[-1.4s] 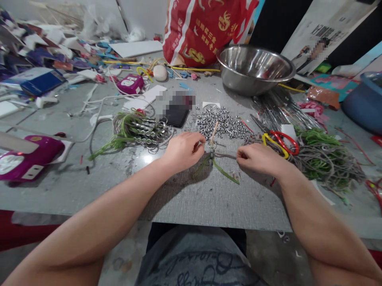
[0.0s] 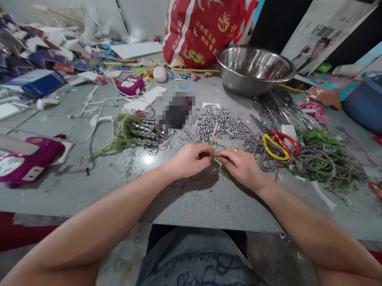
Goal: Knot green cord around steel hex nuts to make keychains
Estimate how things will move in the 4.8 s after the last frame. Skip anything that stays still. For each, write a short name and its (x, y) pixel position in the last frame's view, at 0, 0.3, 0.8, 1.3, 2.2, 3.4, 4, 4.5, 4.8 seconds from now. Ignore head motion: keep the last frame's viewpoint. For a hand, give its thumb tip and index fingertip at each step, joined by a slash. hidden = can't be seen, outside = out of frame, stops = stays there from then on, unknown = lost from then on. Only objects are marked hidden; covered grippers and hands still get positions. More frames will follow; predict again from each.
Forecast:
right hand: (218, 158)/(214, 160) (218, 156)/(214, 158) (217, 157)/(213, 159) (218, 157)/(214, 159) (217, 159)/(213, 161) (216, 163)/(216, 167) (216, 164)/(216, 167) stops

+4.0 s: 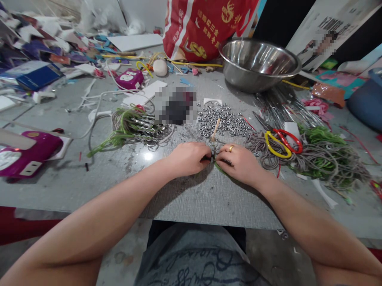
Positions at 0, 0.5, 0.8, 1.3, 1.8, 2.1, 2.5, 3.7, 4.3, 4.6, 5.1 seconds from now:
green and gray cord keychain with hex nuts: (214, 154) (213, 154) (213, 154) (212, 154) (209, 157) (209, 157) (203, 156) (212, 152) (213, 154) (214, 154) (217, 154)
left hand: (206, 160)/(207, 160) (206, 159)/(208, 159) (205, 158)/(207, 160) (203, 158)/(205, 160) (189, 157)/(188, 160) (185, 158)/(183, 161) (181, 161)/(180, 161) (213, 144)/(209, 149) (205, 141)/(203, 145) (207, 144)/(209, 134) (214, 153)/(217, 155)
right hand: (216, 161)/(217, 164) (214, 161)/(214, 161) (214, 161)/(213, 160) (214, 161)/(212, 159) (215, 162)/(213, 160) (215, 163)/(213, 160) (206, 178)/(200, 163) (211, 161)/(213, 157) (220, 150)/(219, 155) (221, 150)/(219, 154) (219, 150)/(220, 157)

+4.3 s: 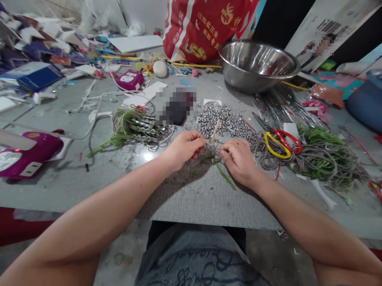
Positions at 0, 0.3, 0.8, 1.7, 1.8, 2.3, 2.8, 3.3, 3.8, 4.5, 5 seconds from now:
left hand: (205, 141)/(203, 146) (207, 144)/(209, 134) (214, 153)/(217, 155) (210, 155)/(211, 161) (208, 156)/(209, 161) (204, 159)/(207, 163) (205, 159)/(207, 162) (206, 158)/(208, 162) (207, 161)/(210, 159) (207, 160)/(209, 159) (205, 157)/(207, 162)
right hand: (220, 151)/(219, 156) (221, 150)/(219, 155) (219, 150)/(219, 158) (216, 154)/(217, 160) (214, 157)/(216, 160) (213, 162)/(214, 162) (213, 161)/(213, 162) (214, 161)/(214, 163) (216, 161)/(216, 164) (218, 160)/(219, 163) (214, 161)/(215, 163)

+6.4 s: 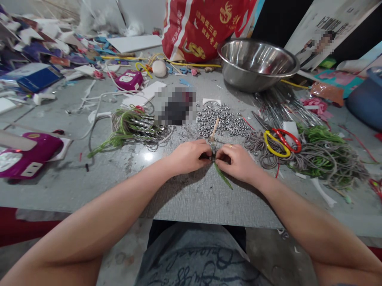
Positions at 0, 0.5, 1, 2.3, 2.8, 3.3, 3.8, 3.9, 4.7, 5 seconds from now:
left hand: (207, 159)/(208, 159) (207, 160)/(209, 158) (208, 161)/(209, 159) (200, 159)/(208, 157) (198, 155)/(203, 155) (206, 160)/(207, 157) (208, 164)/(207, 161) (208, 164)/(206, 161) (208, 159)/(208, 159) (207, 158)/(208, 158)
right hand: (217, 161)/(218, 163) (219, 159)/(220, 162) (236, 150)/(236, 153) (242, 147)/(243, 151) (240, 149)/(238, 150) (220, 174)/(219, 175) (216, 158)/(215, 161) (215, 158)/(215, 160) (212, 163)/(210, 160) (215, 160)/(213, 162)

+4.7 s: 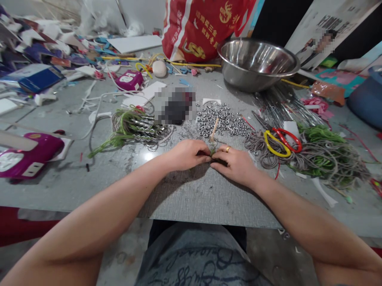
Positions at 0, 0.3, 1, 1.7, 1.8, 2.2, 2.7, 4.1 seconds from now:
left hand: (208, 159)/(208, 159) (207, 158)/(208, 158) (207, 158)/(209, 158) (208, 158)/(209, 157) (208, 158)/(208, 157) (207, 158)/(209, 157) (211, 160)/(209, 158) (204, 146)/(205, 152)
right hand: (212, 163)/(210, 160) (215, 160)/(213, 162) (215, 158)/(215, 162) (216, 157)/(216, 159) (217, 156)/(217, 159) (216, 158)/(217, 159) (211, 168)/(217, 155) (212, 162)/(207, 160)

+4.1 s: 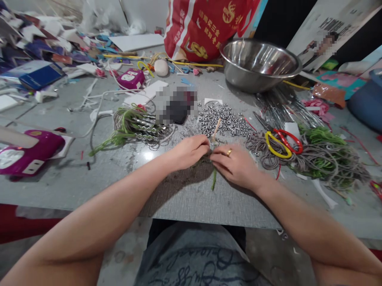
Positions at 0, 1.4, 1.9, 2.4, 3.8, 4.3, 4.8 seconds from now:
left hand: (206, 146)/(207, 151) (210, 155)/(214, 153) (214, 153)/(212, 156) (215, 154)/(214, 157) (210, 158)/(213, 162) (208, 160)/(212, 158) (214, 161)/(210, 157)
right hand: (213, 162)/(208, 160) (217, 154)/(216, 155) (216, 150)/(219, 157) (216, 150)/(219, 160) (217, 160)/(217, 159) (215, 178)/(218, 178) (221, 158)/(217, 155)

